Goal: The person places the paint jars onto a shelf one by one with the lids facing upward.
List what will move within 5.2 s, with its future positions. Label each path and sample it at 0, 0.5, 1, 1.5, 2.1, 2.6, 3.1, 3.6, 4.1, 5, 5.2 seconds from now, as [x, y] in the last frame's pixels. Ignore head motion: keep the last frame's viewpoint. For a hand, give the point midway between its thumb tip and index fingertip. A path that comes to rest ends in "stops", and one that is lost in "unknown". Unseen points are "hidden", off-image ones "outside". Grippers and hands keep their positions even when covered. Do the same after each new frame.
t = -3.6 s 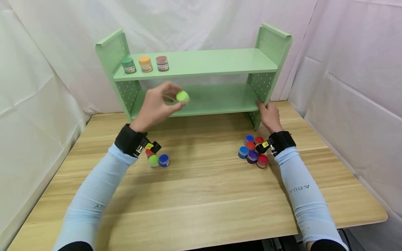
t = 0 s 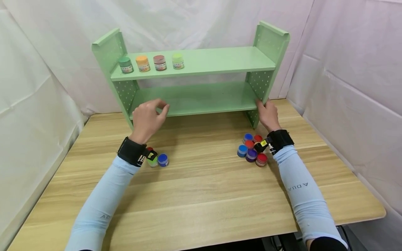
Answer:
red paint jar: [150, 150] [150, 150] [150, 150] [150, 151] [160, 147] [171, 142] [172, 143] [173, 144] [173, 144] [178, 134] [179, 127]

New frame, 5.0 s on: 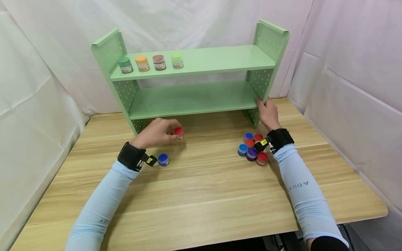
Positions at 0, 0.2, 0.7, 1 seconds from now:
red paint jar: [178, 133] [179, 127] [181, 108] [182, 95]
left hand: [180, 134] [182, 127] [180, 108] [182, 95]

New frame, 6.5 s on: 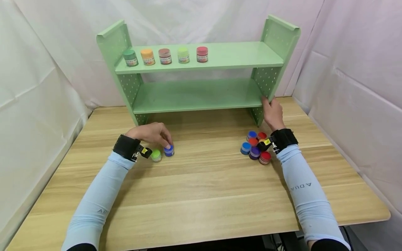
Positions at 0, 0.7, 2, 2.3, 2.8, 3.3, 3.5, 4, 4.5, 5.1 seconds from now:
blue paint jar: [169, 150] [175, 142] [176, 143] [176, 143] [176, 143] [177, 142] [177, 141] [181, 130] [186, 113] [198, 89]
left hand: [170, 148] [176, 140] [177, 143] [177, 144] [177, 144] [177, 144] [178, 142] [183, 131] [187, 114] [198, 89]

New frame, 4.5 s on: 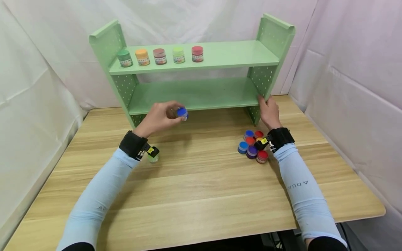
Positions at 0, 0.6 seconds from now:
blue paint jar: [182, 114] [194, 89]
left hand: [184, 114] [194, 89]

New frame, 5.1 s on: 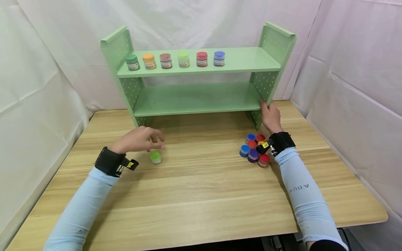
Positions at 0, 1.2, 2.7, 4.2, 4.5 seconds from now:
light green paint jar: [156, 158] [177, 152] [190, 141] [203, 130] [210, 119]
left hand: [163, 147] [177, 151] [191, 141] [204, 130] [212, 119]

